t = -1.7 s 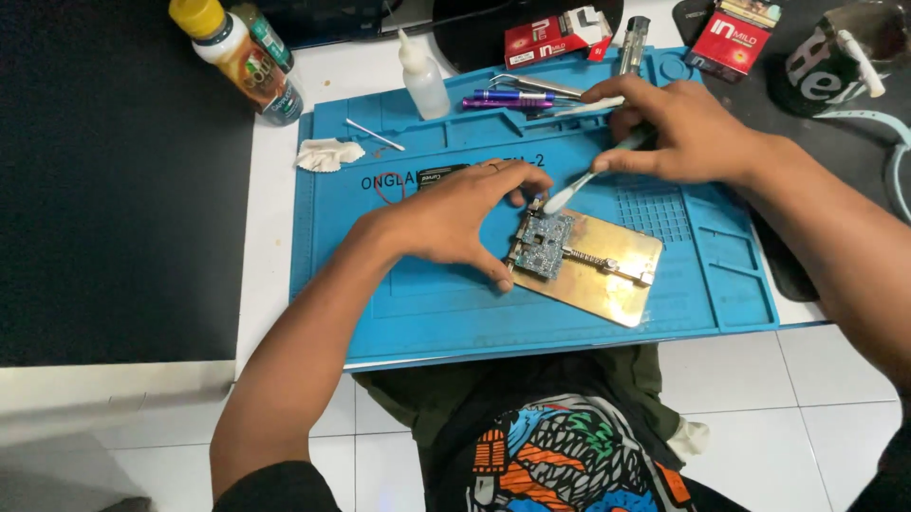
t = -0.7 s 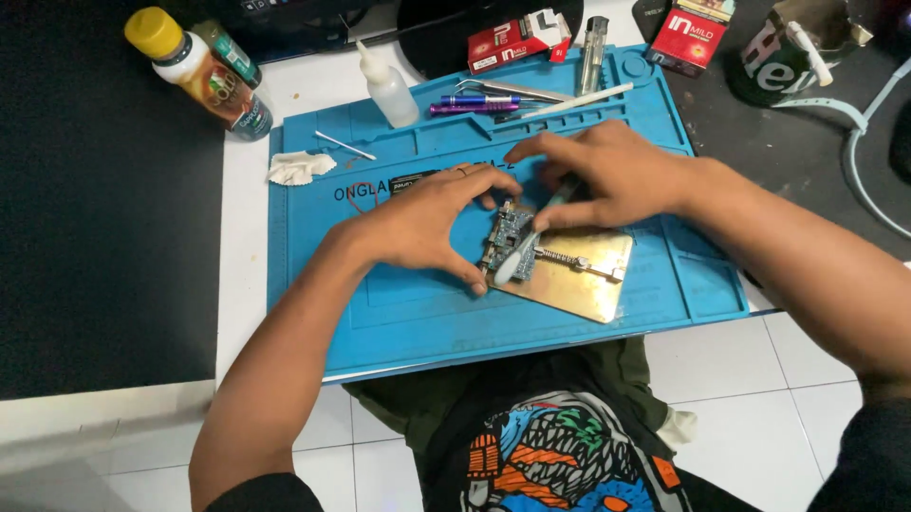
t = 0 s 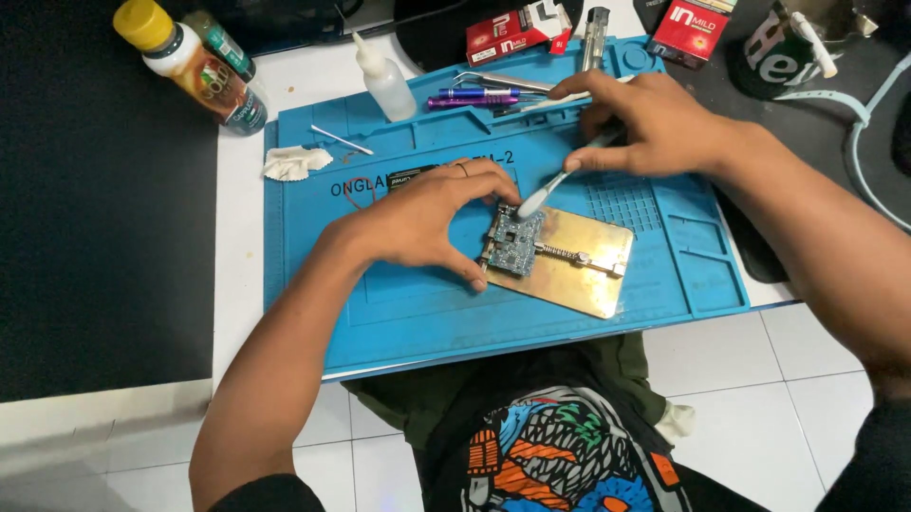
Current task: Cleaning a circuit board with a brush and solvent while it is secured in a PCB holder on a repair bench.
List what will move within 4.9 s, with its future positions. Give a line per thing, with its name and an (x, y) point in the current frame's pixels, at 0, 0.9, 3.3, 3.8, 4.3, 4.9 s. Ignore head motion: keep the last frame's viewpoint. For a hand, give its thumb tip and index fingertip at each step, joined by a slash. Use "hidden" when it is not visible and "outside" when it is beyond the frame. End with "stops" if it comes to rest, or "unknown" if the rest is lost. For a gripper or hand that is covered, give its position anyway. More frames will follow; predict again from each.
pale green toothbrush: (568, 169) (572, 95) (463, 224) (462, 229) (460, 230) (466, 252)
smartphone: hidden hidden hidden hidden (763, 170) (715, 174)
left hand: (484, 292)/(518, 209) (499, 226)/(500, 110) (450, 240)/(464, 215) (450, 242)/(462, 220) (449, 249)/(461, 220) (452, 271)/(464, 246)
right hand: (575, 174)/(556, 98) (576, 101)/(590, 57) unknown

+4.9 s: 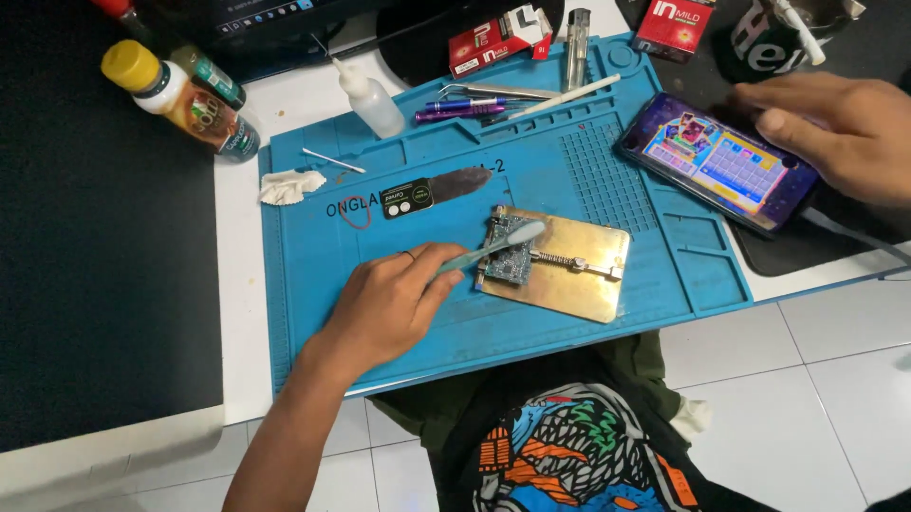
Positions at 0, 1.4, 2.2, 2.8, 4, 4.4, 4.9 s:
pale green toothbrush: (468, 259) (489, 301) (470, 282) (461, 269) (467, 278) stops
smartphone: (719, 161) (736, 144) stops
left hand: (456, 279)/(466, 253) (461, 309)/(478, 273) (446, 301)/(466, 265) (442, 285)/(458, 251) (445, 293)/(460, 261) stops
right hand: (760, 122)/(746, 88) (750, 237)/(829, 151) (753, 243)/(816, 166) (776, 218)/(804, 164) (749, 207)/(821, 121) (744, 206)/(811, 129) (745, 207)/(820, 127)

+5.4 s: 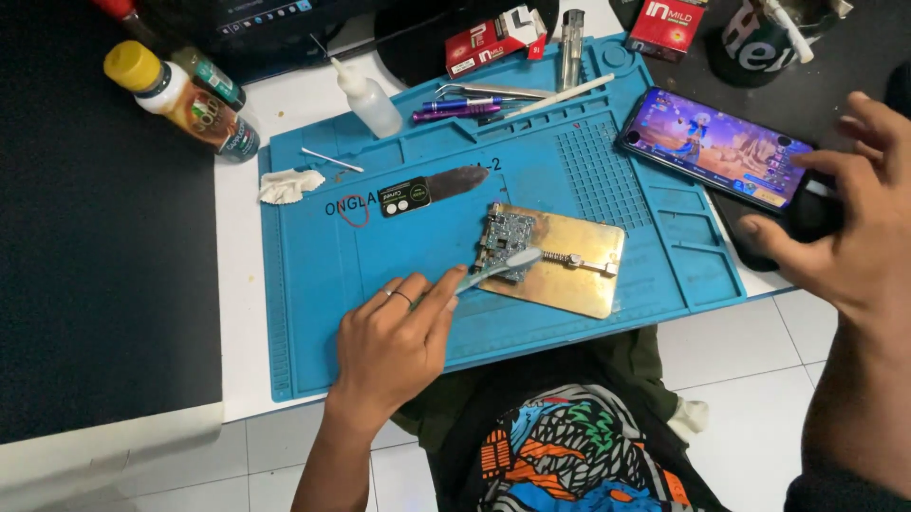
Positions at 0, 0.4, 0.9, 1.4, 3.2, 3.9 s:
smartphone: (717, 148) (717, 148) (717, 148) (717, 148) (717, 148) (795, 142)
right hand: (749, 218)/(799, 163) (743, 227)/(786, 179) (743, 223)/(794, 165) (755, 207)/(807, 124) unknown

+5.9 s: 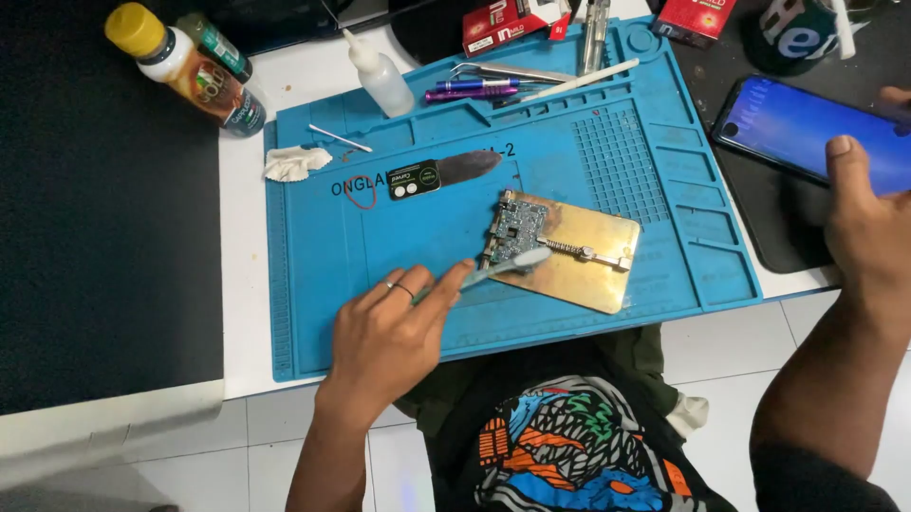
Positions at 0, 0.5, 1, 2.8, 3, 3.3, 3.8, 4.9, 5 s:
pale green toothbrush: (473, 279) (471, 258) (460, 246) (464, 250) (469, 261) (472, 268) (475, 267) (469, 260) (477, 267)
left hand: (445, 291)/(469, 265) (451, 276)/(469, 244) (441, 262)/(454, 231) (442, 271)/(460, 240) (446, 275)/(462, 244) (450, 283)/(465, 252) (454, 285)/(471, 254) (451, 276)/(464, 245) (454, 281)/(469, 251)

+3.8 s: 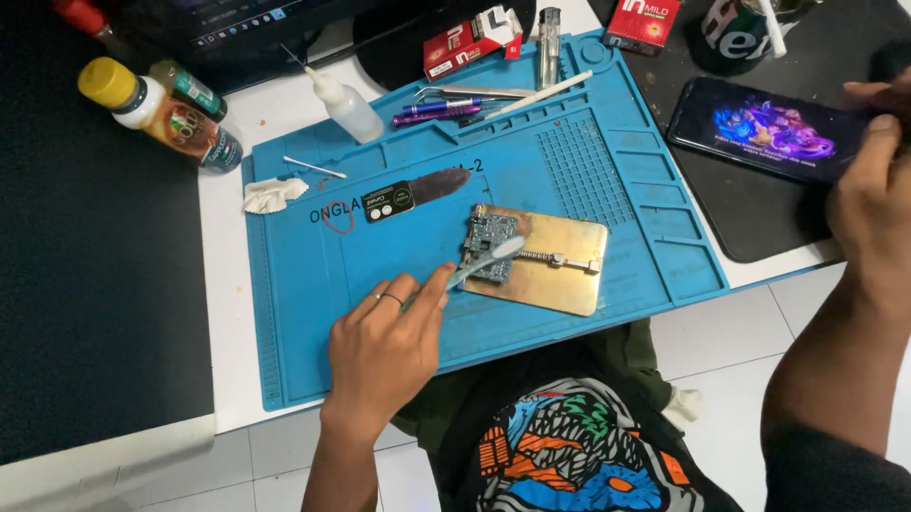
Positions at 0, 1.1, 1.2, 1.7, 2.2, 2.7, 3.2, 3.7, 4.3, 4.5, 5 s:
pale green toothbrush: (454, 277) (448, 271) (455, 277) (457, 282) (453, 275) (461, 281) (453, 267) (448, 258) (446, 248) (458, 260) (450, 264)
left hand: (435, 296)/(449, 265) (432, 288)/(441, 257) (435, 293)/(446, 262) (438, 300)/(451, 269) (434, 294)/(446, 264) (442, 301)/(454, 272) (437, 290)/(451, 261) (432, 277)/(444, 251) (434, 272)/(446, 239) (439, 277)/(449, 247) (432, 283)/(443, 251)
right hand: (892, 118)/(857, 96) (896, 117)/(867, 105) (896, 118)/(881, 94) (883, 120)/(857, 103) (700, 164)/(746, 95) (835, 127)/(845, 89) (863, 127)/(867, 90) (832, 131)/(859, 88) (783, 163)/(840, 96) (718, 180)/(775, 93) (703, 180)/(771, 90)

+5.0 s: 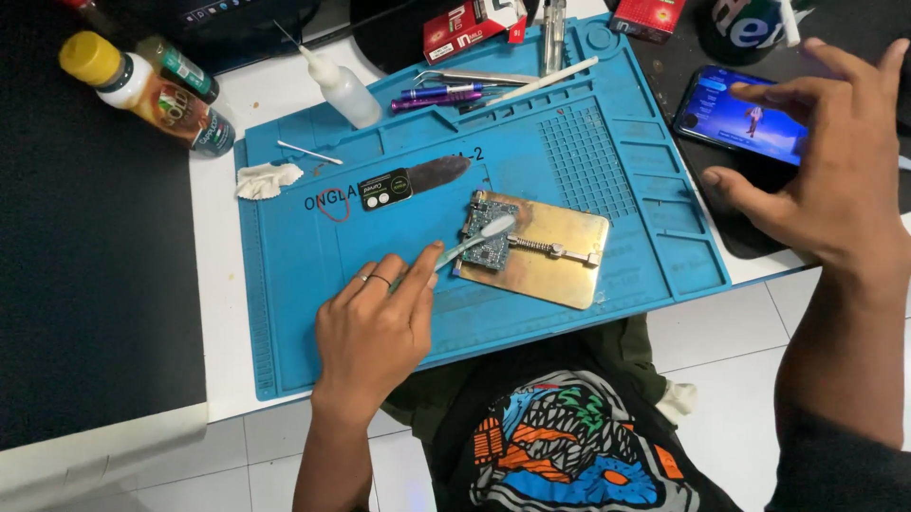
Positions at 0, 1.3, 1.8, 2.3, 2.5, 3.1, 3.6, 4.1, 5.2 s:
smartphone: (776, 124) (776, 124) (776, 124) (783, 128) (779, 125) (798, 123) stops
right hand: (704, 177)/(778, 86) (680, 197)/(752, 83) (750, 182)/(862, 83) (795, 171)/(891, 72) (799, 178)/(893, 69) (800, 170)/(909, 69) (801, 170)/(861, 81) (798, 173)/(808, 78) (798, 177)/(891, 45)

